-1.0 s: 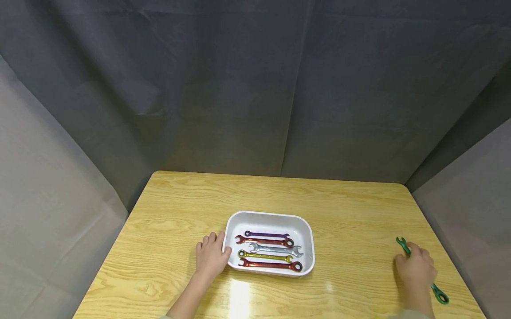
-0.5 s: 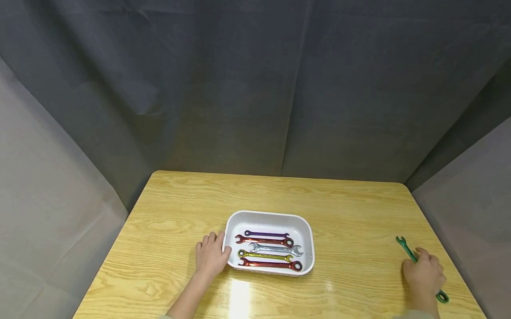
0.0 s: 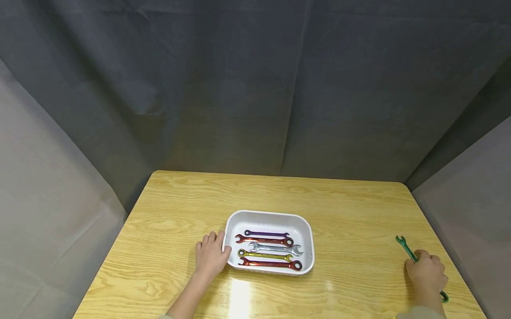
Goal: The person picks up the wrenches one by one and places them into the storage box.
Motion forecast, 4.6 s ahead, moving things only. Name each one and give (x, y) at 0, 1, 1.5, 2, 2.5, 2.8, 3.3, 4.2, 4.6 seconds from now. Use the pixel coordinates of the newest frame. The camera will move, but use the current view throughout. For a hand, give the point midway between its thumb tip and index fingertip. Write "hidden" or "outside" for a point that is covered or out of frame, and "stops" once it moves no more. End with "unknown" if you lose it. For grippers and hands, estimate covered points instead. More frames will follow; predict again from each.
green combination wrench: (422, 268) (422, 268) (419, 269) (420, 268) (416, 268) (409, 260) (398, 251) (373, 232) (364, 227)
right hand: (416, 253) (414, 254) (411, 257) (411, 258) (408, 254) (402, 249) (393, 240) (368, 223) (358, 219)

